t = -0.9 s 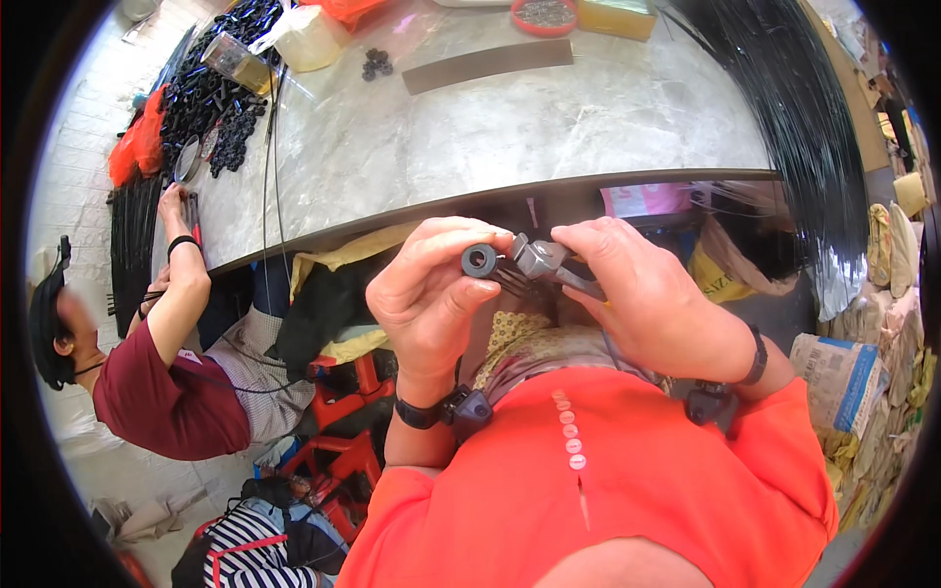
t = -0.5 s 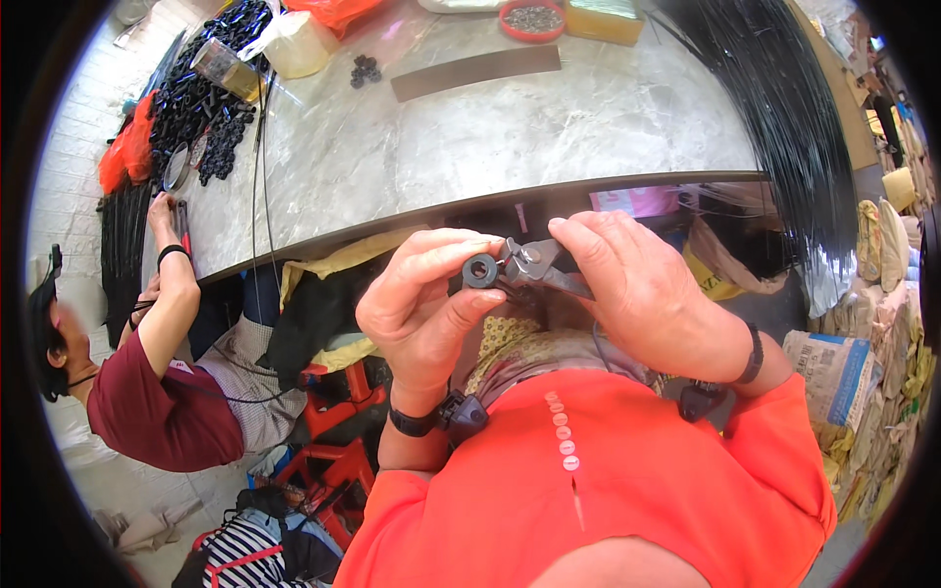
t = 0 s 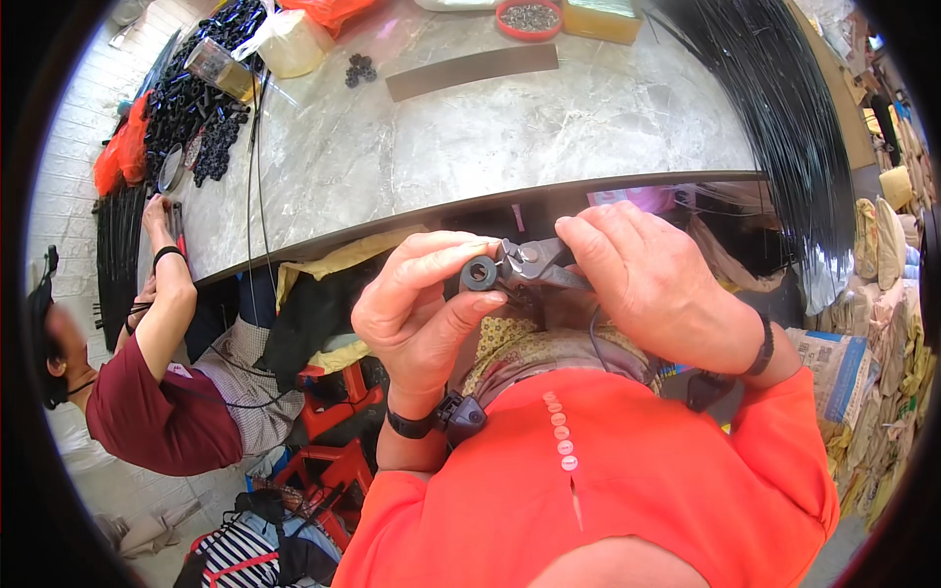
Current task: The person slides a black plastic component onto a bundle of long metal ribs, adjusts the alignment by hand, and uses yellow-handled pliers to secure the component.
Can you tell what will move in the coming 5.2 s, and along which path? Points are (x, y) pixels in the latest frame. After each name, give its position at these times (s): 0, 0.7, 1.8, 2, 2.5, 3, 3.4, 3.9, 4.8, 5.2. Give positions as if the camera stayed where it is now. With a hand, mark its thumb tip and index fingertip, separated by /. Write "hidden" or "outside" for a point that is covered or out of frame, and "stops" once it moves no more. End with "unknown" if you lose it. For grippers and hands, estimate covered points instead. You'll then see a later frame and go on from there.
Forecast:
black plastic hub with bundle of metal ribs: (481, 275) (479, 266) (476, 260) (478, 261) (480, 260) (476, 253) (479, 252) (452, 242) (443, 237) (446, 245)
yellow-handled pliers: (554, 268) (537, 236) (535, 238) (536, 239) (539, 226) (523, 210) (570, 181) (645, 74) (647, 95) (647, 95)
left hand: (507, 302)/(476, 248) (507, 291)/(473, 242) (501, 282)/(470, 237) (501, 282)/(472, 239) (506, 284)/(475, 239) (502, 274)/(470, 232) (506, 267)/(476, 231) (445, 254)/(437, 214) (439, 247)/(434, 205) (440, 260)/(440, 213)
right hand: (593, 270)/(575, 224) (596, 254)/(567, 204) (582, 256)/(558, 205) (584, 252)/(562, 203) (591, 236)/(580, 206) (591, 226)/(583, 200) (575, 225)/(579, 201) (635, 112)/(656, 97) (577, 116)/(585, 114) (587, 102)/(589, 99)

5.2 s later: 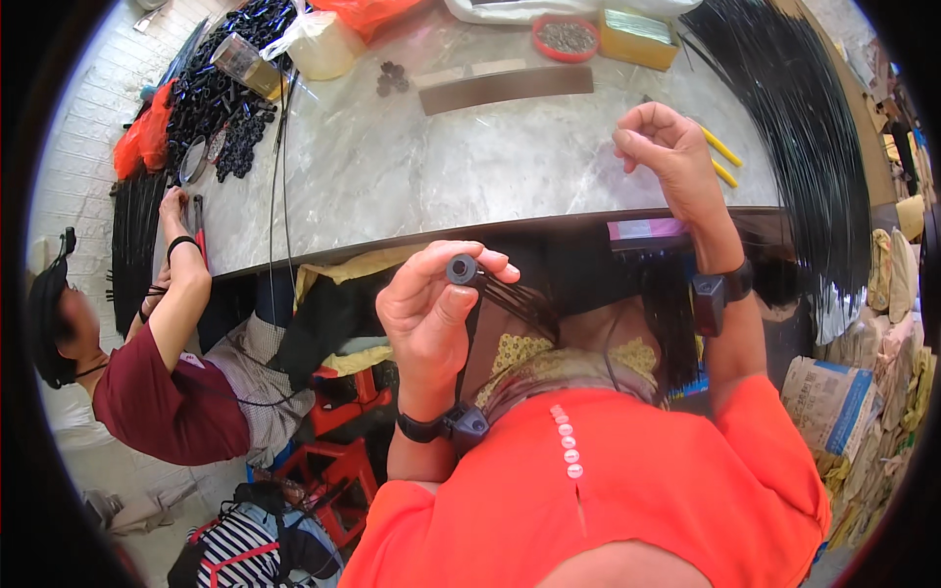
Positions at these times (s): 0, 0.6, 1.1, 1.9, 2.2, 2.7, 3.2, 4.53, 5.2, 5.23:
black plastic hub with bundle of metal ribs: (476, 278) (480, 293) (483, 296) (484, 295) (485, 294) (487, 293) (490, 295) (473, 279) stops
left hand: (470, 294)/(471, 244) (487, 314)/(484, 263) (494, 319)/(483, 267) (494, 318)/(486, 268) (497, 318)/(486, 265) (499, 316)/(491, 265) (503, 319)/(493, 266) (477, 297)/(481, 250) (477, 299)/(470, 261) (479, 300)/(470, 263)
right hand: (621, 134)/(623, 131) (536, 296)/(547, 282) (526, 297)/(541, 293) (524, 301)/(547, 296) (526, 300)/(544, 293) (527, 302)/(553, 295) (530, 298)/(551, 295) (622, 207)/(624, 192) (491, 282)/(498, 269) (491, 282)/(499, 269)

